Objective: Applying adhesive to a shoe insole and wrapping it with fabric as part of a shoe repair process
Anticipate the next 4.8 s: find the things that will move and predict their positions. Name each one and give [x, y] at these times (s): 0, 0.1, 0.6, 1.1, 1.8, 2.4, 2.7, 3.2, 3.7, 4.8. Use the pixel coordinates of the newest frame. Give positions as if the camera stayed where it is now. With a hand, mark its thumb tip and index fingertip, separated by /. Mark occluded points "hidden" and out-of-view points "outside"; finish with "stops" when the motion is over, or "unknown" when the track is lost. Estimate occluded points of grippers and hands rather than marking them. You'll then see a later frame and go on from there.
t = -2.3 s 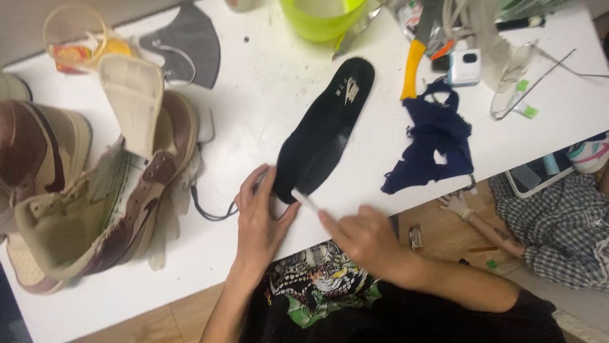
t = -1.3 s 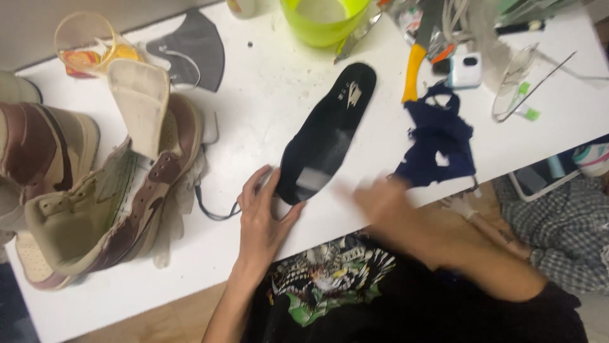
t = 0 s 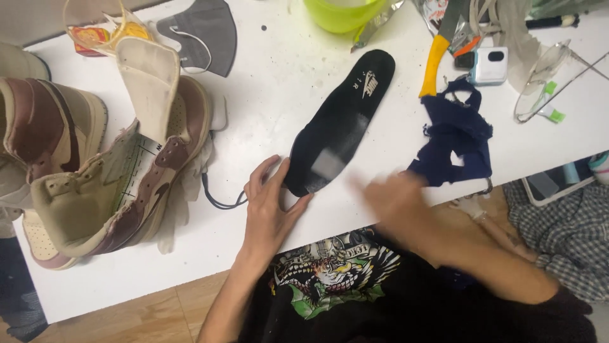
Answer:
white toothbrush: [356, 183] [334, 199] [328, 203] [366, 173] [365, 175] [373, 157] [376, 153] [350, 192] [361, 184] [342, 199]
right hand: [376, 176]/[365, 175] [349, 207]/[331, 198] [350, 208]/[324, 203] [384, 183]/[374, 184] [387, 173]/[385, 174] [392, 156]/[385, 147] [394, 155]/[391, 152] [370, 204]/[349, 191] [381, 200]/[369, 197] [358, 210]/[342, 204]

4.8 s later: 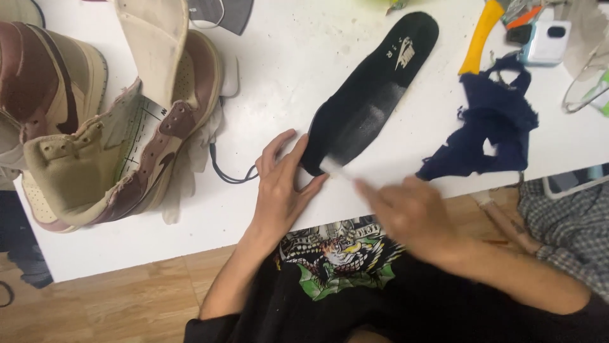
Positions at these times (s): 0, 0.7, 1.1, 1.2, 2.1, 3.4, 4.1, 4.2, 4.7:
white toothbrush: [358, 184] [412, 124] [389, 157] [364, 178] [422, 116] [370, 168] [417, 118] [370, 167] [406, 129]
right hand: [374, 198]/[358, 189] [430, 143]/[419, 132] [409, 162]/[408, 165] [384, 194]/[379, 192] [433, 139]/[422, 121] [394, 181]/[384, 182] [430, 135]/[419, 124] [386, 180]/[370, 171] [425, 139]/[416, 136]

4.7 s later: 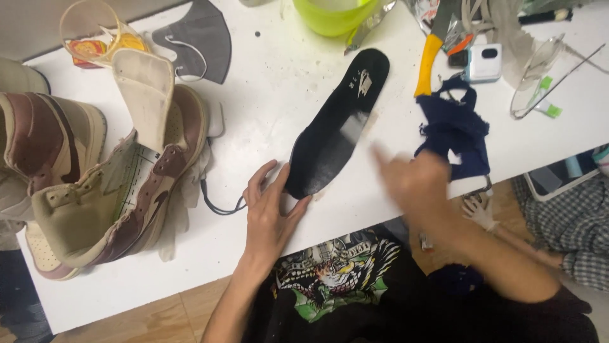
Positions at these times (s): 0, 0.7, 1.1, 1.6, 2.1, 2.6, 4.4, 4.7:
black Nike insole: [338, 124] [335, 124] [335, 124] [328, 125] [321, 137] [339, 134] [296, 155] [296, 155]
white toothbrush: [375, 150] [333, 198] [361, 146] [344, 176] [352, 184] [354, 182] hidden hidden
left hand: [307, 198]/[286, 165] [308, 197]/[284, 163] [308, 198]/[285, 165] [272, 153]/[275, 135] [315, 57]/[309, 53] [363, 70]/[343, 61] [230, 140]/[224, 130] [235, 140]/[227, 131]
right hand: [392, 157]/[384, 155] [359, 204]/[332, 196] [373, 161]/[363, 154] [362, 187]/[348, 177] [370, 191]/[355, 182] [371, 192]/[356, 180] unknown

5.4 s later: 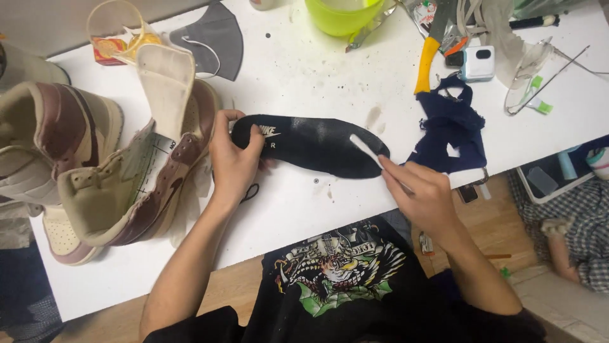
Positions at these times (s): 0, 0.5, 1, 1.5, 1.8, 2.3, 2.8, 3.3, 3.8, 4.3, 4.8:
black Nike insole: [311, 145] [313, 146] [322, 141] [322, 140] [322, 140] [322, 140] [322, 141] [322, 140] [324, 142] stops
white toothbrush: [379, 160] [378, 162] [363, 177] [360, 160] [361, 131] [366, 142] [365, 152] [360, 183] [368, 190] [358, 191] [363, 190]
left hand: [257, 127]/[250, 120] [287, 99]/[280, 86] [320, 87]/[321, 77] [322, 87]/[321, 76] [322, 87]/[322, 76] [322, 87]/[322, 77] [324, 88]/[327, 73] [327, 87]/[333, 71] [324, 88]/[324, 77] stops
right hand: [388, 174]/[381, 162] [387, 169]/[376, 159] [372, 179]/[361, 175] [371, 161]/[362, 161] [372, 134]/[360, 131] [376, 144]/[365, 145] [377, 155]/[364, 151] [369, 181]/[362, 182] [379, 185]/[369, 183] [371, 180]/[362, 184] [378, 179]/[361, 179]

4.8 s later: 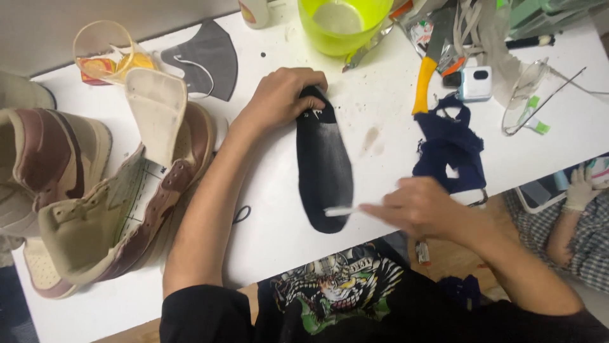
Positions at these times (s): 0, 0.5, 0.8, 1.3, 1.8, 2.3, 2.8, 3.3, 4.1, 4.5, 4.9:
white toothbrush: [362, 209] [379, 172] [375, 197] [380, 158] [371, 201] [383, 165] [371, 203] [374, 165] [365, 146] [369, 184] [360, 190]
right hand: [377, 196]/[360, 197] [389, 178]/[379, 176] [389, 193]/[376, 191] [392, 168]/[377, 162] [388, 196]/[372, 192] [394, 173]/[380, 169] [387, 192]/[372, 192] [380, 170]/[381, 175] [376, 145]/[361, 142] [386, 178]/[368, 179] [368, 182]/[373, 187]

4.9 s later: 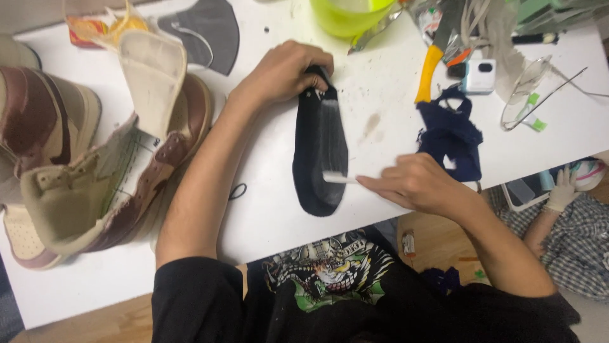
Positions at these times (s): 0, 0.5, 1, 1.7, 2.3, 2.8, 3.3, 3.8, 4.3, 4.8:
white toothbrush: [359, 180] [355, 180] [359, 174] [352, 122] [357, 180] [360, 162] [364, 182] [362, 191] [364, 130] [355, 146]
right hand: [368, 172]/[372, 178] [369, 170]/[353, 169] [370, 170]/[359, 167] [361, 130]/[351, 127] [367, 180]/[354, 178] [374, 165]/[359, 160] [376, 182]/[359, 178] [374, 189]/[363, 190] [369, 151]/[357, 144] [365, 161]/[358, 160]

